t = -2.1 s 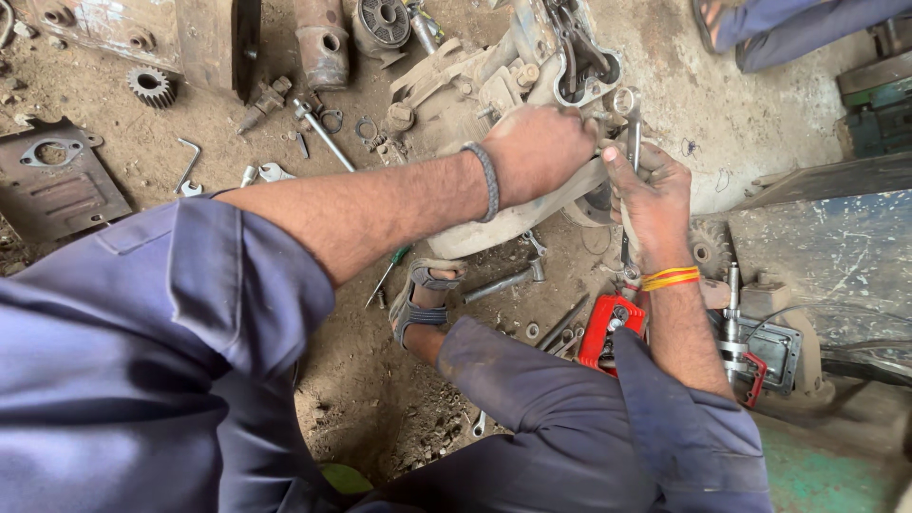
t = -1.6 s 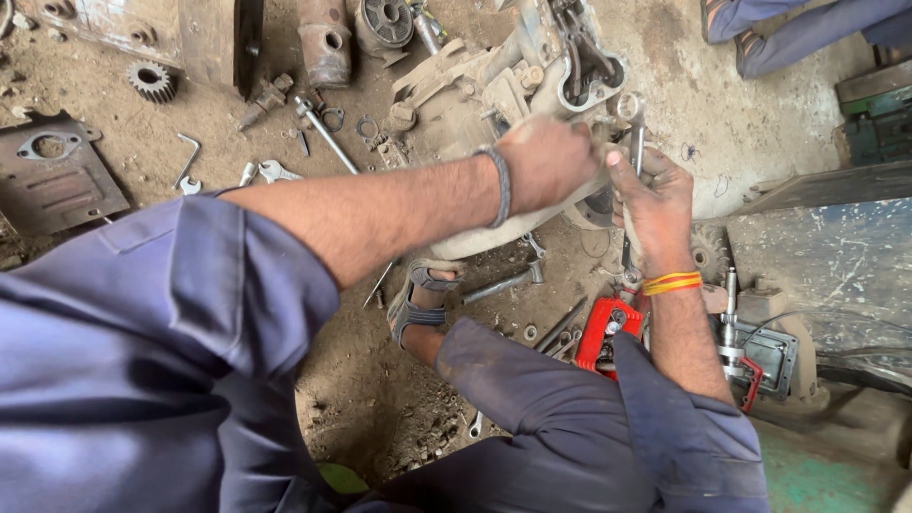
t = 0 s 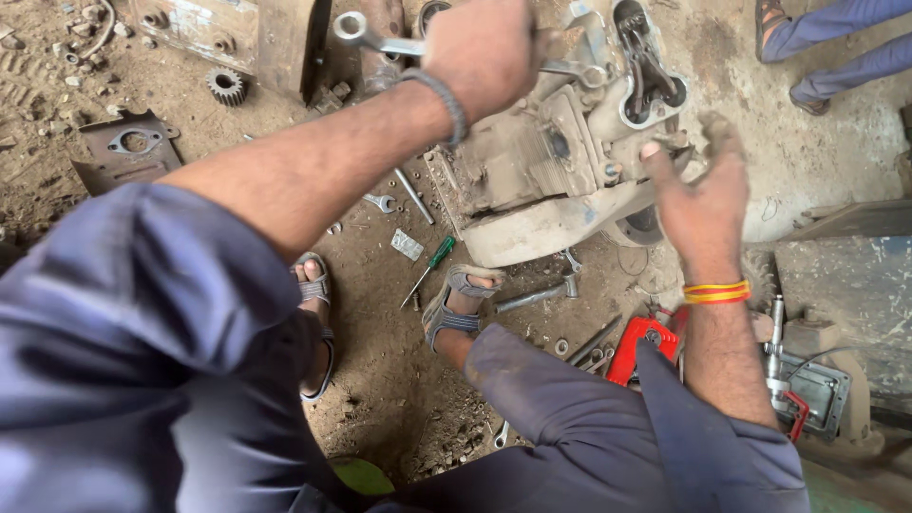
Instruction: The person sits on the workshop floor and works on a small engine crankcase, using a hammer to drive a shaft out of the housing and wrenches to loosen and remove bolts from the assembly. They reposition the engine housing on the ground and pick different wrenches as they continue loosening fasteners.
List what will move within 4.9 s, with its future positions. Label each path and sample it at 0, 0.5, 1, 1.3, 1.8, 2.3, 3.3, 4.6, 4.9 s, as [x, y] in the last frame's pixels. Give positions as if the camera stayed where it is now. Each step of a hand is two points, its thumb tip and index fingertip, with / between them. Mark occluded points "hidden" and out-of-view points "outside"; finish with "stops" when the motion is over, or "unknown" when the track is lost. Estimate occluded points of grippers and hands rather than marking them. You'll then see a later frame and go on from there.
long double-ended ring spanner: [470, 51] [518, 18] [523, 126] [526, 179] [510, 84] [472, 50] [575, 42] [583, 201] [577, 202]
left hand: [551, 40]/[519, 54] [609, 31]/[592, 10] unknown
right hand: [645, 152]/[699, 120] [606, 173]/[675, 133] [605, 176]/[667, 136] [602, 176]/[662, 138] [596, 183]/[668, 140] [583, 198]/[670, 139] [583, 203]/[677, 139] [593, 200]/[663, 136] [585, 202]/[667, 140]

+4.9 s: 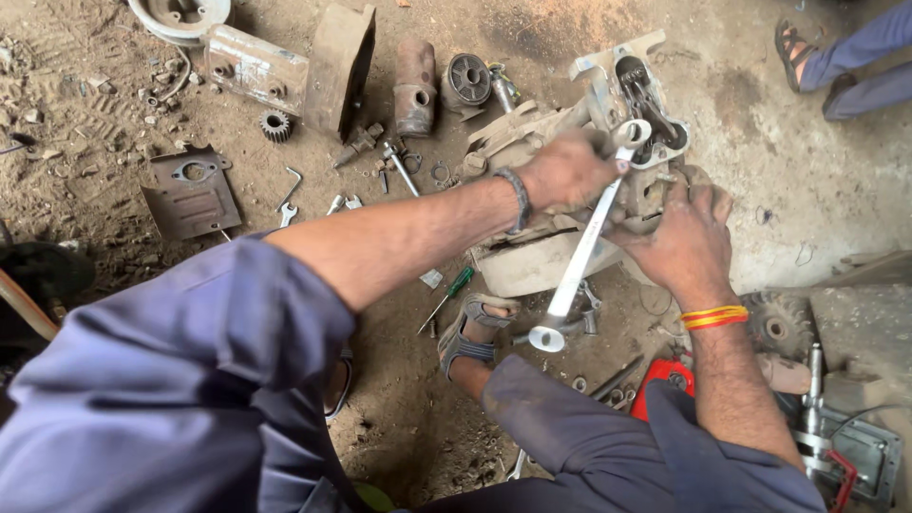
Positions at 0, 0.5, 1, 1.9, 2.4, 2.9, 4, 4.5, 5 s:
long double-ended ring spanner: [589, 237] [581, 86] [517, 78] [553, 207] [567, 223] [581, 238] hidden hidden [515, 102]
left hand: [620, 162]/[612, 164] [596, 106]/[582, 85] [537, 89]/[493, 85] [599, 156]/[583, 157] unknown
right hand: [598, 237]/[679, 181] [593, 237]/[685, 180] [585, 230]/[725, 168] [652, 217]/[726, 172] [571, 183]/[601, 128] [601, 187]/[622, 134] [572, 188]/[598, 125] [580, 186]/[604, 139] [579, 187]/[617, 125]

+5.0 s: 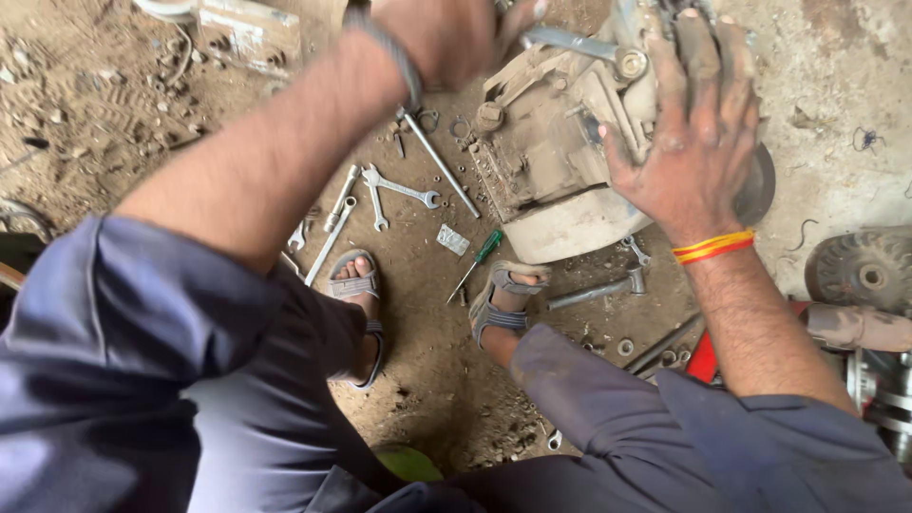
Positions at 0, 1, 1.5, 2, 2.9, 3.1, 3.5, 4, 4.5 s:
long double-ended ring spanner: [524, 34] [562, 18] [564, 5] outside [559, 105] [513, 45] [558, 2] [519, 9] [537, 124]
left hand: [527, 27]/[467, 53] [629, 25]/[595, 21] unknown
right hand: [610, 132]/[655, 47] [615, 129]/[654, 58] [621, 127]/[655, 65] [616, 117]/[663, 49] [623, 120]/[662, 54] [630, 117]/[646, 68] [640, 118]/[648, 71] [630, 119]/[637, 72] [635, 119]/[650, 69]

